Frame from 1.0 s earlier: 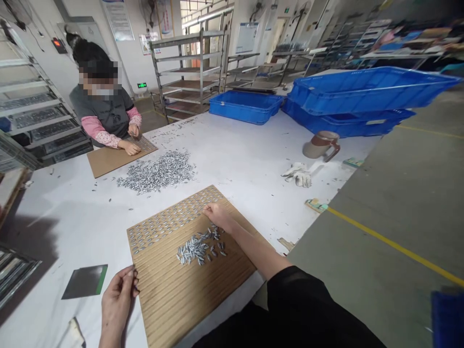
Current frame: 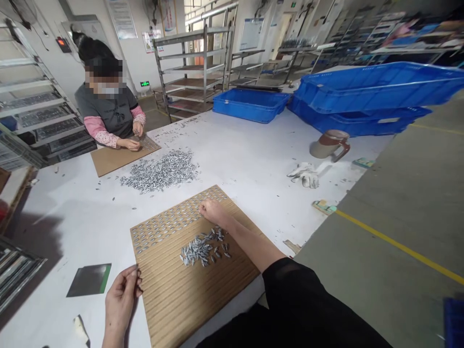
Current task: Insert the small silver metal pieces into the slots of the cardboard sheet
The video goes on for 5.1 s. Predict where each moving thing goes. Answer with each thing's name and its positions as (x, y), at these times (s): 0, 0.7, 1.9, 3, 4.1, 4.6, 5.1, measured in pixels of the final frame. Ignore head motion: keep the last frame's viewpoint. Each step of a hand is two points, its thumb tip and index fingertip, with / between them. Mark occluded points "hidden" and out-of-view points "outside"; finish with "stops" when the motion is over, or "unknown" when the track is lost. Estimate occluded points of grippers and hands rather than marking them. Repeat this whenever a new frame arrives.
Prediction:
right hand: (203, 210)/(202, 214) (218, 223)/(216, 225) (215, 209)/(212, 209) (229, 211)/(223, 211) (220, 202)/(219, 206) (237, 218)/(236, 222) (235, 212)/(232, 215)

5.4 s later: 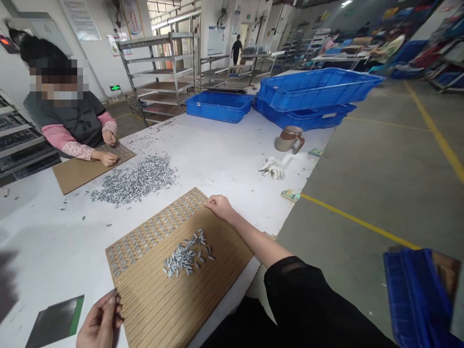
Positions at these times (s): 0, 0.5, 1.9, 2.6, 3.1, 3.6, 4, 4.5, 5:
small bunch of silver metal pieces: (116, 293) (115, 293) (115, 294) (116, 295) (115, 295) (115, 294) (115, 295) (115, 308) hidden
left hand: (116, 299)/(115, 296) (116, 300)/(116, 296) (116, 300)/(115, 296) (116, 300)/(115, 296) (115, 301)/(116, 296) (116, 301)/(115, 297) (116, 301)/(116, 296) (115, 307)/(118, 301) (161, 292)/(165, 286)
right hand: (205, 204)/(207, 208) (204, 203)/(205, 207) (209, 200)/(208, 200) (209, 202)/(207, 199) (209, 201)/(209, 202) (207, 200)/(207, 202) (205, 203)/(205, 205) (200, 212)/(202, 214) (167, 271)/(169, 273)

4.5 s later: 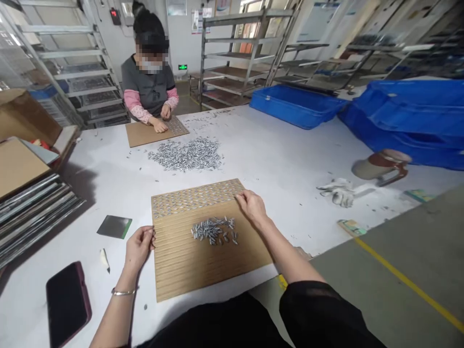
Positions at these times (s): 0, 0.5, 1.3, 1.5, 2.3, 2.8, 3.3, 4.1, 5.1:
small silver metal piece: hidden hidden hidden hidden hidden hidden hidden (154, 234) (164, 221)
left hand: (154, 229)/(154, 229) (186, 238)/(189, 237) (161, 233)/(166, 233) (146, 232)/(149, 229) (146, 233)/(149, 232) (145, 234)/(149, 232) (145, 234)/(148, 233) (149, 238)/(153, 236) (149, 237)/(148, 239)
right hand: (238, 195)/(238, 198) (194, 227)/(195, 229) (176, 228)/(176, 232) (174, 228)/(174, 231) (167, 219)/(166, 220) (170, 228)/(170, 231) (160, 222)/(161, 227) (152, 231)/(159, 237) (164, 222)/(166, 224)

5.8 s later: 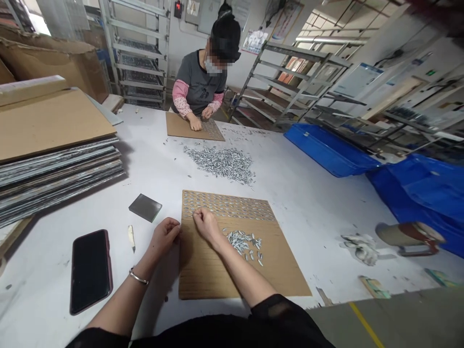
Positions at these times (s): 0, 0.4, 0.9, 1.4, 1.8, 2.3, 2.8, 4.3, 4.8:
small silver metal piece: hidden hidden hidden hidden hidden (226, 231) (207, 214) hidden hidden
right hand: (197, 214)/(196, 218) (228, 228)/(225, 228) (211, 220)/(208, 222) (202, 216)/(201, 218) (234, 223)/(232, 227) (231, 237)/(229, 239) (209, 217)/(206, 217) (228, 243)/(224, 244) (225, 227)/(223, 231)

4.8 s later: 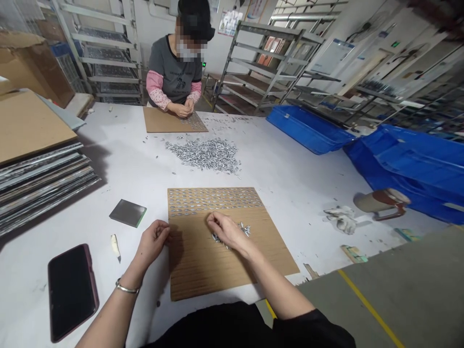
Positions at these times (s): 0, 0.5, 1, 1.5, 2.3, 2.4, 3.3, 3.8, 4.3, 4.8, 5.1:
small silver metal piece: hidden hidden hidden hidden hidden hidden hidden hidden (225, 219) (224, 208) (218, 210)
right hand: (211, 223)/(210, 227) (202, 213)/(202, 216) (215, 228)/(217, 230) (210, 211)/(209, 217) (202, 212)/(200, 215) (202, 212)/(201, 215) unknown

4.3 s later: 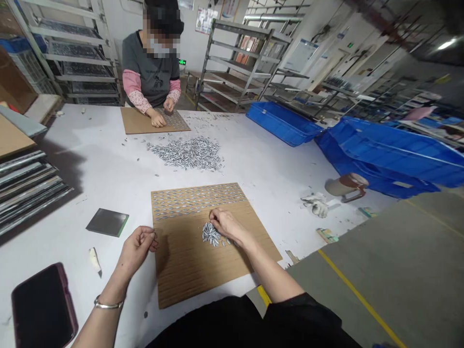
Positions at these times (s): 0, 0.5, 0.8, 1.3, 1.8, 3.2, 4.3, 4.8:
small silver metal piece: (210, 218) (208, 208) (204, 210) (199, 210) hidden hidden hidden hidden
small silver metal piece: hidden hidden hidden hidden hidden hidden (216, 217) (214, 204)
right hand: (214, 221)/(210, 222) (213, 210)/(208, 211) (205, 210)/(205, 213) (202, 209)/(201, 211) (209, 206)/(207, 208) (215, 205)/(215, 206) (220, 216)/(217, 218) (214, 206)/(214, 205)

